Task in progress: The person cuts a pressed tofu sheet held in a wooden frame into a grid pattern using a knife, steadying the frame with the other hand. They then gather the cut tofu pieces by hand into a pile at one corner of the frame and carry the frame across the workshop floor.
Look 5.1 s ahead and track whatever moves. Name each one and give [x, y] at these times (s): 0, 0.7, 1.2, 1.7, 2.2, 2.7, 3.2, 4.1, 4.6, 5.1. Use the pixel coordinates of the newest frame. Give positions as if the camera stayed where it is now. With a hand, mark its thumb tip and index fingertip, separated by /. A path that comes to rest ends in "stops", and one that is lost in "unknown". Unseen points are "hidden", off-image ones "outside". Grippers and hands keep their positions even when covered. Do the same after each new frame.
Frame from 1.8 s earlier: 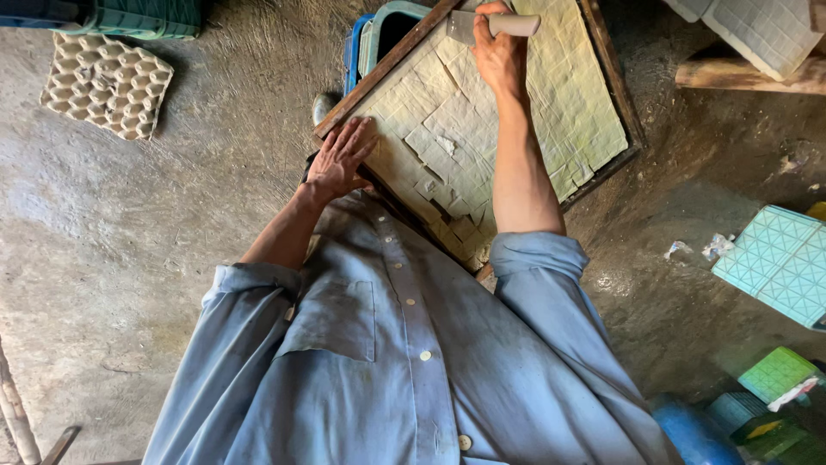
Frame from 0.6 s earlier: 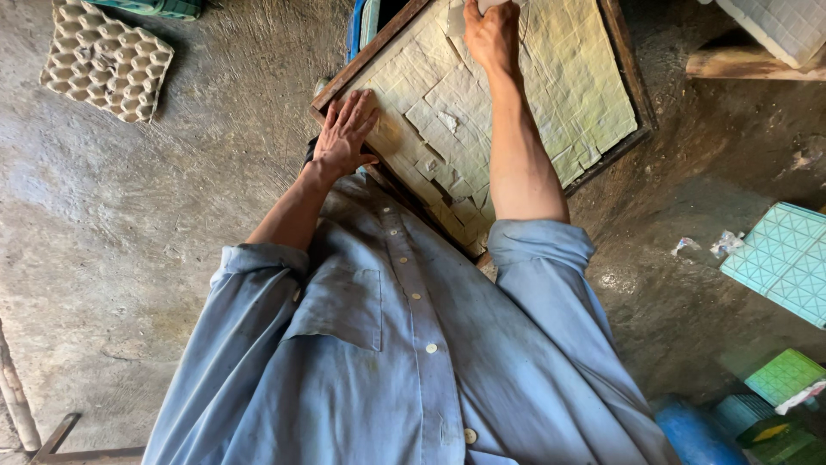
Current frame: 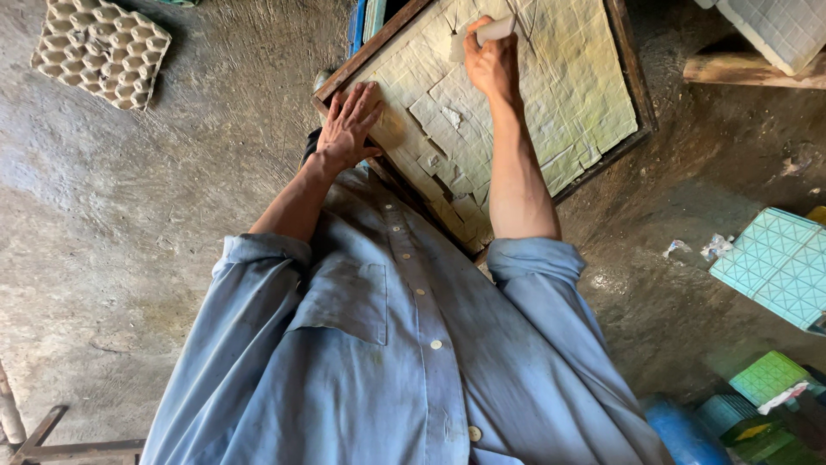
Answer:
knife with pale handle: [480, 37] [472, 95] [472, 107] [468, 119] [465, 127] [460, 131] [464, 149] [450, 176] [457, 176] [454, 194]
left hand: [382, 155]/[385, 99] [384, 150]/[384, 100] [387, 147]/[384, 99] [387, 146]/[384, 96] [414, 175]/[426, 141] [420, 176]/[433, 140] [416, 174]/[430, 143] [411, 191]/[428, 167] [411, 193]/[426, 168] [409, 211]/[423, 194]
right hand: [462, 24]/[469, 22] [460, 84]/[464, 80] [464, 98]/[465, 96] [462, 113]/[463, 111] [460, 120]/[463, 116] [451, 120]/[454, 117] [456, 143]/[457, 140] [446, 169]/[448, 166] [450, 170]/[451, 166] [449, 189]/[450, 185]

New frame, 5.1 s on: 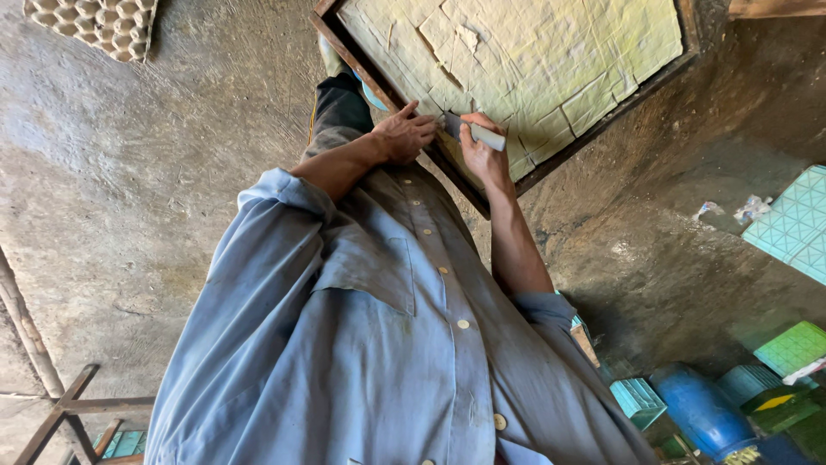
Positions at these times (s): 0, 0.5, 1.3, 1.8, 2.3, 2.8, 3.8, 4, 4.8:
knife with pale handle: [470, 130] [472, 147] outside outside outside outside [467, 38] [468, 55] [466, 69]
left hand: [421, 153]/[437, 135] [418, 152]/[437, 135] [381, 88]/[387, 28] [381, 91]/[390, 32] [383, 87]/[391, 29] [385, 86]/[390, 30] [420, 82]/[435, 48] [413, 77]/[432, 46] [403, 111]/[417, 89]
right hand: [464, 124]/[465, 119] [464, 141]/[464, 138] outside outside outside outside [460, 33]/[460, 27] [458, 45]/[458, 41] [458, 62]/[458, 57]

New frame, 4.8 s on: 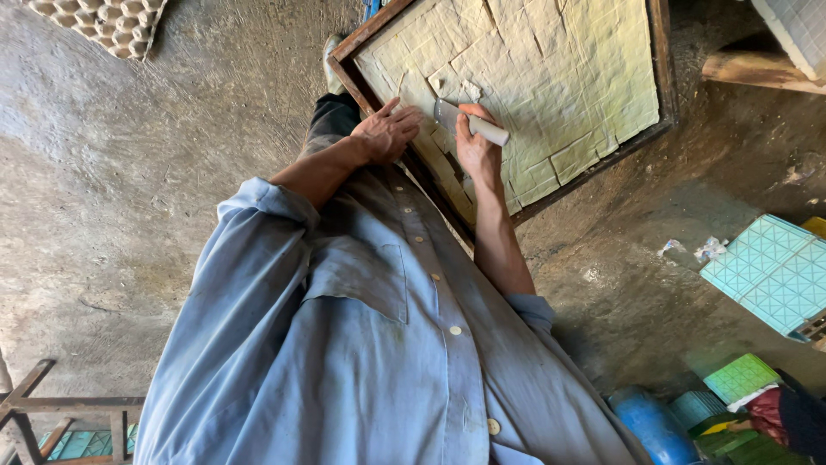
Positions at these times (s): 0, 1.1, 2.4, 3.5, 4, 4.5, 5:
knife with pale handle: [469, 121] [454, 165] outside [467, 54] [460, 77] [450, 107] [442, 132]
left hand: [405, 149]/[420, 130] [409, 169]/[424, 144] [390, 101]/[414, 64] [397, 120]/[414, 87] [395, 138]/[414, 112] [392, 146]/[405, 127] [391, 155]/[404, 145]
right hand: [461, 114]/[462, 109] [447, 160]/[447, 155] outside [454, 45]/[454, 41] [451, 69]/[451, 66] [442, 100]/[443, 95] [437, 124]/[438, 121]

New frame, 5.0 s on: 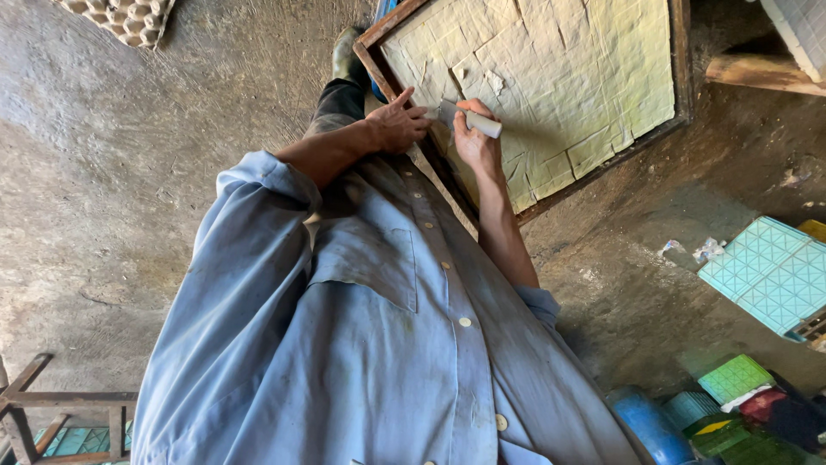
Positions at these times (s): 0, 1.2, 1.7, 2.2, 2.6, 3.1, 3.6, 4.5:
knife with pale handle: [465, 119] [494, 9] [484, 10] [475, 65] [465, 61] [465, 79] [457, 91] [513, 105]
left hand: [411, 143]/[424, 133] [406, 101]/[424, 58] [406, 104]/[423, 61] [412, 120]/[429, 85] [405, 123]/[423, 87] [405, 128]/[423, 93] [401, 129]/[421, 99] [407, 143]/[433, 113]
right hand: [460, 111]/[462, 107] [485, 0]/outside outside [461, 58]/[462, 56] [455, 54]/[456, 51] [452, 72]/[453, 70] [447, 85]/[449, 83] [504, 96]/[503, 89]

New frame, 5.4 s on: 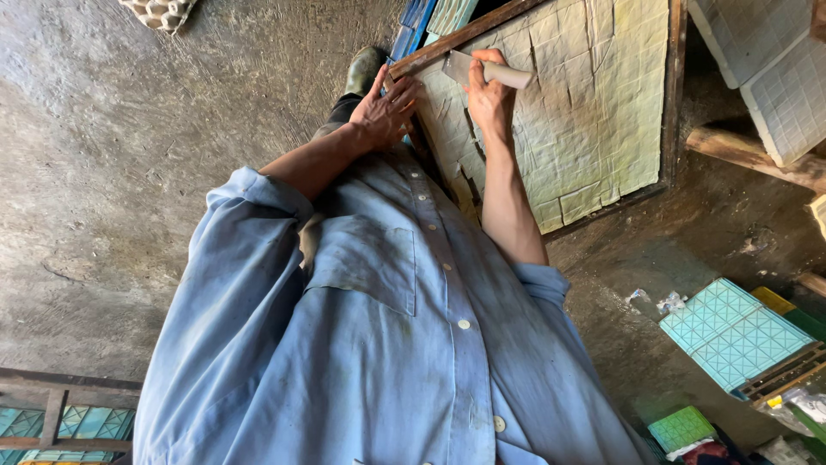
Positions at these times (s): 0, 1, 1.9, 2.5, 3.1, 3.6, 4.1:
knife with pale handle: [484, 70] [457, 113] [471, 99] [455, 82] [492, 171] [485, 186] [450, 85]
left hand: [412, 131]/[421, 97] [404, 134]/[417, 109] [395, 128]/[408, 103] [400, 124]/[413, 87] [400, 116]/[408, 89] [446, 168]/[464, 159] [432, 96]/[411, 63]
right hand: [473, 59]/[472, 54] [447, 107]/[446, 105] [462, 90]/[461, 83] [439, 72]/[441, 69] [487, 159]/[484, 153] [461, 169]/[457, 162] [457, 159]/[443, 156]

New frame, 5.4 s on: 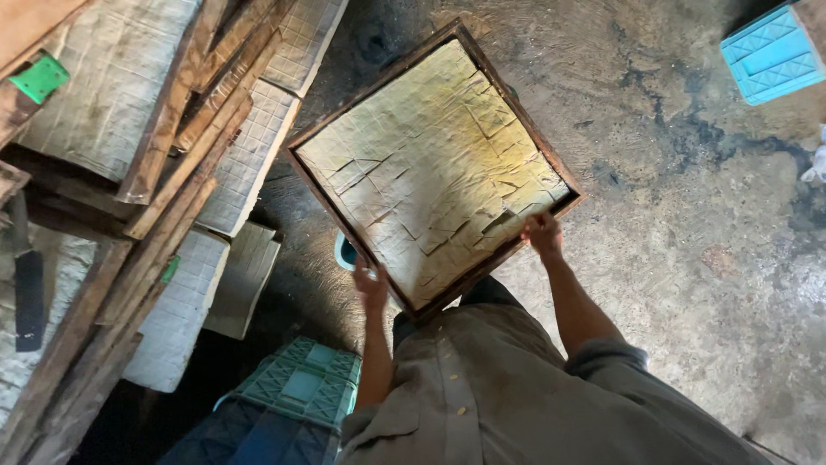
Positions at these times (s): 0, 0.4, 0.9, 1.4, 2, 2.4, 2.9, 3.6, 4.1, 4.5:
left hand: [383, 259]/[358, 246] [412, 272]/[377, 263] [493, 269]/[473, 258] [583, 305]/[574, 319] [637, 210]/[630, 223] [735, 139]/[729, 140] [641, 143]/[637, 153] [622, 138]/[617, 147] [610, 140]/[606, 149] [602, 134]/[599, 144]
right hand: [524, 209]/[522, 213] [552, 161]/[563, 143] [563, 149]/[563, 130] [454, 54]/[442, 39] [449, 80]/[435, 67] unknown

